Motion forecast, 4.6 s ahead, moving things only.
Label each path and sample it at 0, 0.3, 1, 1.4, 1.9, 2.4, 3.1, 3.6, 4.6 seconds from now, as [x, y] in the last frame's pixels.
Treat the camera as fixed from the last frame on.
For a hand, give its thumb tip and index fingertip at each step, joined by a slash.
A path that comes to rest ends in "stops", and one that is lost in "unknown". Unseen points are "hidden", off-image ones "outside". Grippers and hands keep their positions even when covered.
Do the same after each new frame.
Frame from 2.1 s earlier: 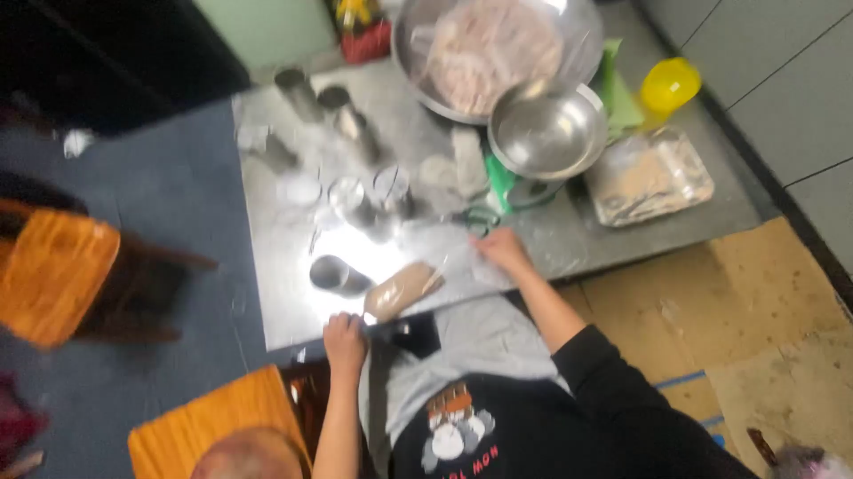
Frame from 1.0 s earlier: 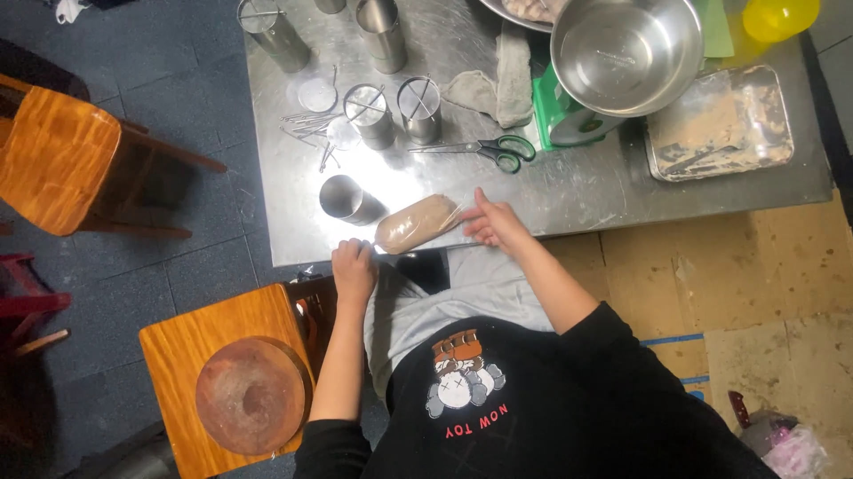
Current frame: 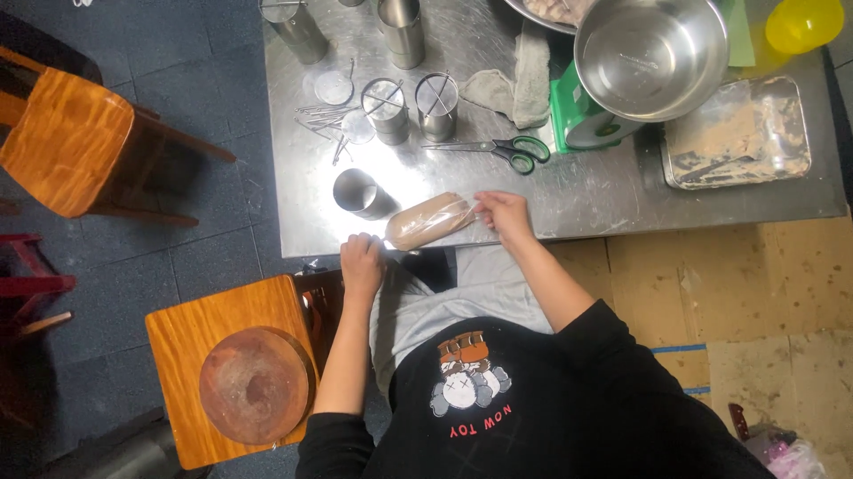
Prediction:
clear plastic bag of meat paste: [431, 221] [430, 220] [431, 220] [428, 219] [427, 223] [427, 227] [417, 230] [324, 274] [340, 183]
left hand: [376, 246]/[378, 249] [376, 246]/[378, 249] [376, 245]/[379, 247] [371, 246]/[373, 245] [368, 247]/[369, 250] [369, 251]/[371, 252] [372, 266]/[379, 259] [370, 214]/[374, 216] [338, 180]/[342, 180]
right hand: [481, 194]/[477, 195] [508, 185]/[504, 185] [505, 175]/[511, 179] [509, 174]/[513, 176] [499, 179]/[501, 174] [494, 178]/[498, 178] [463, 207]/[466, 202] [378, 259]/[366, 266] [321, 165]/[328, 159]

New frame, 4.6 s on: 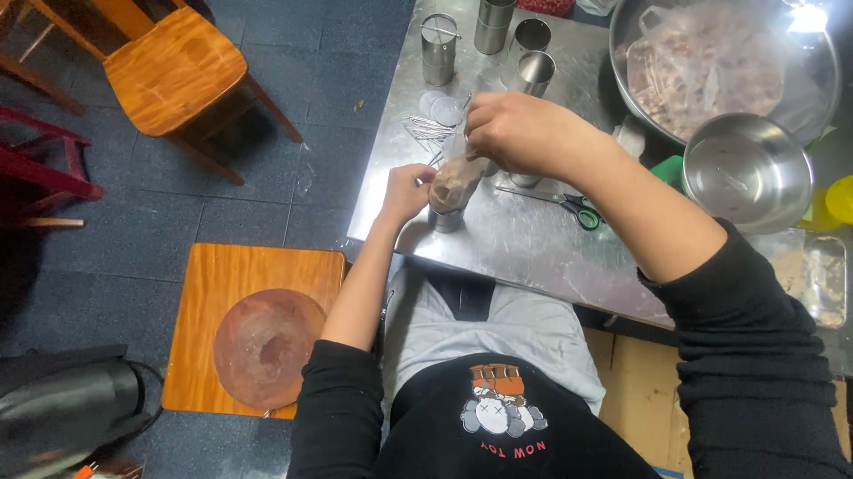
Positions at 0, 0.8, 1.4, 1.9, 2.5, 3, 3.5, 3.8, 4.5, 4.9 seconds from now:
clear plastic bag of meat paste: [453, 184] [453, 203] [479, 229] [478, 206] [487, 197] [498, 199] [503, 199] [497, 193] [512, 186] [507, 193]
steel cylinder mold: [446, 213] [449, 225] [495, 239] [483, 231] [487, 238] [481, 241] [479, 245] [475, 244] [482, 232] [474, 241]
left hand: [436, 183]/[440, 184] [465, 221]/[447, 189] [485, 241]/[488, 211] [395, 305]/[385, 301] [307, 387]/[282, 391] [284, 393]/[267, 417] [288, 397]/[279, 414] [266, 439]/[239, 429] outside outside
right hand: [469, 158]/[476, 156] [490, 221]/[500, 172] [465, 267]/[481, 217] [463, 249]/[483, 210] [466, 242]/[492, 202] [466, 237]/[494, 205] [470, 236]/[497, 203] [465, 229]/[496, 195] [476, 219]/[520, 183] [471, 218]/[519, 190]

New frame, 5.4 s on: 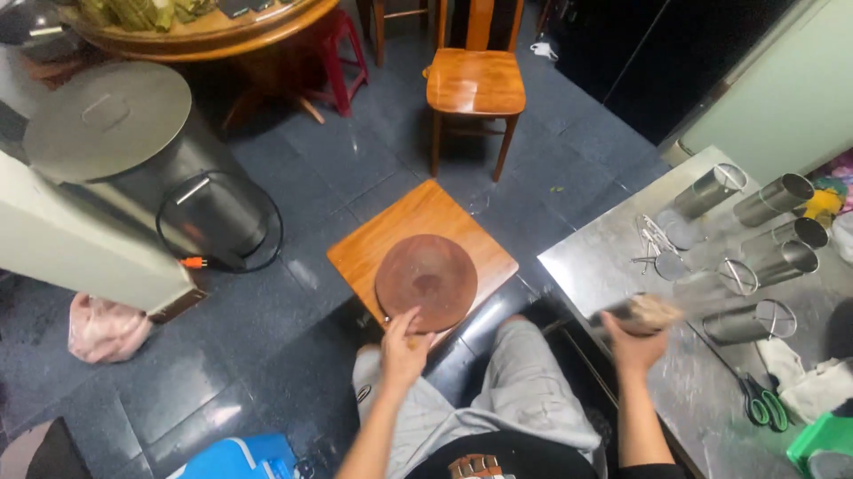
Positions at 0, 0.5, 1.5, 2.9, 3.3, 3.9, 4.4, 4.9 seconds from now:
clear plastic bag of meat paste: [652, 313] [450, 238] [407, 289] [452, 318] [454, 313] [445, 318] [445, 321] [451, 316]
steel cylinder mold: [629, 319] [478, 256] [482, 312] stops
small square wooden cabinet: [424, 262] [425, 264] [423, 283] [443, 307] stops
round wooden chopping block: [425, 282] [421, 284] [415, 307] [443, 338] stops
left hand: [435, 336]/[421, 307] [404, 314]/[378, 322] [397, 341]/[370, 341] [436, 315]/[440, 306] [453, 323]/[440, 300] [442, 314]/[442, 318] [434, 327]/[433, 326] [446, 308]/[450, 311]
right hand: [603, 314]/[657, 310] [427, 277]/[453, 235] [509, 286]/[507, 292] [447, 311]/[444, 304] [455, 328]/[452, 286] [433, 323]/[437, 317] [433, 317]/[453, 316] [453, 343]/[449, 304]

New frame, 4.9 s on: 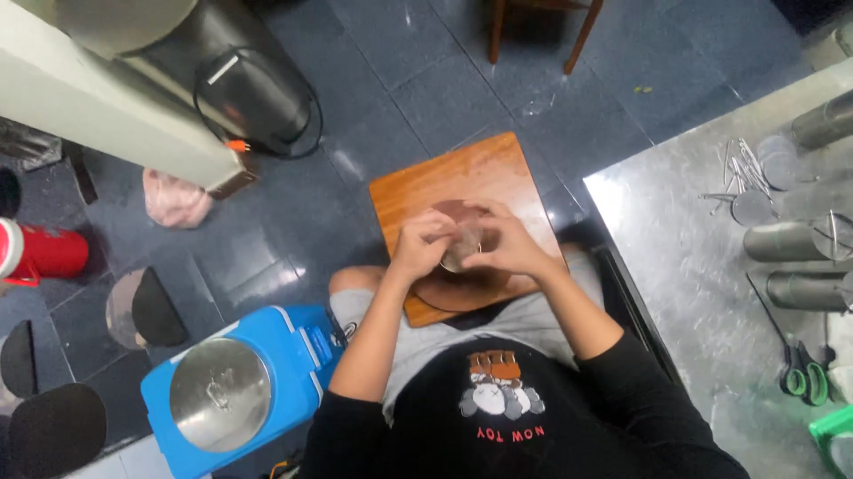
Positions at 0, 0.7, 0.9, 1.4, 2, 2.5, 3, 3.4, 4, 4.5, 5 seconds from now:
right hand: [460, 272]/[463, 230] [459, 258]/[458, 245] [445, 261]/[438, 241] [443, 250]/[442, 215] [461, 255]/[464, 236] [467, 253]/[468, 248] [473, 259]/[476, 240] [480, 240]/[486, 228] [469, 252]/[472, 245] [464, 248]/[466, 244] [456, 262]/[457, 244]

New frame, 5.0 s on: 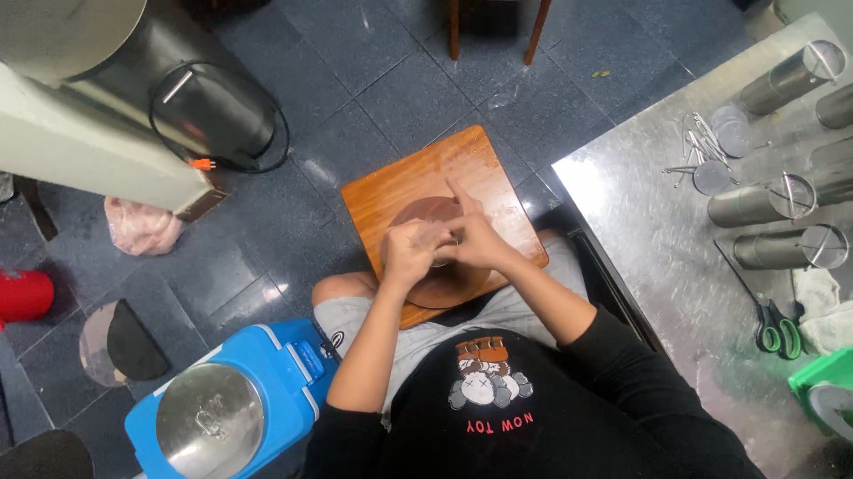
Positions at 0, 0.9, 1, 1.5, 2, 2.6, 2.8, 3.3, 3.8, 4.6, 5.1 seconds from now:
clear plastic bag of meat paste: [436, 241] [430, 252] [433, 248] [432, 238] [429, 241] [425, 248] [423, 257] [431, 246] [432, 246] [429, 251] [423, 255]
left hand: [447, 233]/[442, 237] [426, 236]/[426, 239] [425, 233]/[426, 240] [438, 243]/[409, 202] [426, 246]/[411, 238] [424, 257]/[415, 263] [422, 261]/[412, 266] [419, 256]/[415, 263] [421, 252]/[422, 267] [425, 263]/[420, 273] [417, 255]/[412, 267]
right hand: [434, 259]/[433, 241] [432, 256]/[427, 213] [431, 270]/[419, 220] [441, 253]/[435, 189] [450, 234]/[433, 217] [435, 245]/[435, 238] [426, 249]/[422, 245] [451, 250]/[456, 222] [429, 229]/[414, 203] [411, 198]/[405, 203] [427, 248]/[431, 238]

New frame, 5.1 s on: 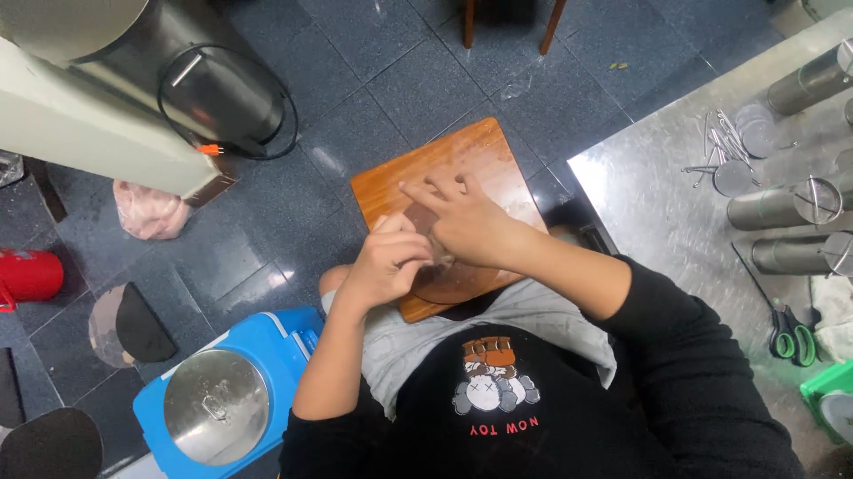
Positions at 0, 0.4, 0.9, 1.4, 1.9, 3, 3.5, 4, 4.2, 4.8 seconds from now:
clear plastic bag of meat paste: [439, 253] [443, 253] [445, 251] [437, 247] [435, 237] [429, 232] [447, 241] [467, 251] [451, 238] [461, 233]
steel cylinder mold: [440, 262] [440, 262] [440, 262] [440, 262] [441, 253] [446, 246] [486, 263] [528, 282] [522, 275] [506, 247]
left hand: [433, 253]/[428, 265] [436, 246]/[428, 256] [433, 252]/[435, 252] [449, 271]/[397, 209] [471, 259]/[435, 237] [448, 248]/[431, 226] unknown
right hand: [442, 245]/[446, 235] [456, 263]/[450, 259] [459, 263]/[457, 255] [443, 260]/[442, 251] [451, 243]/[458, 238] [430, 267]/[437, 238] unknown

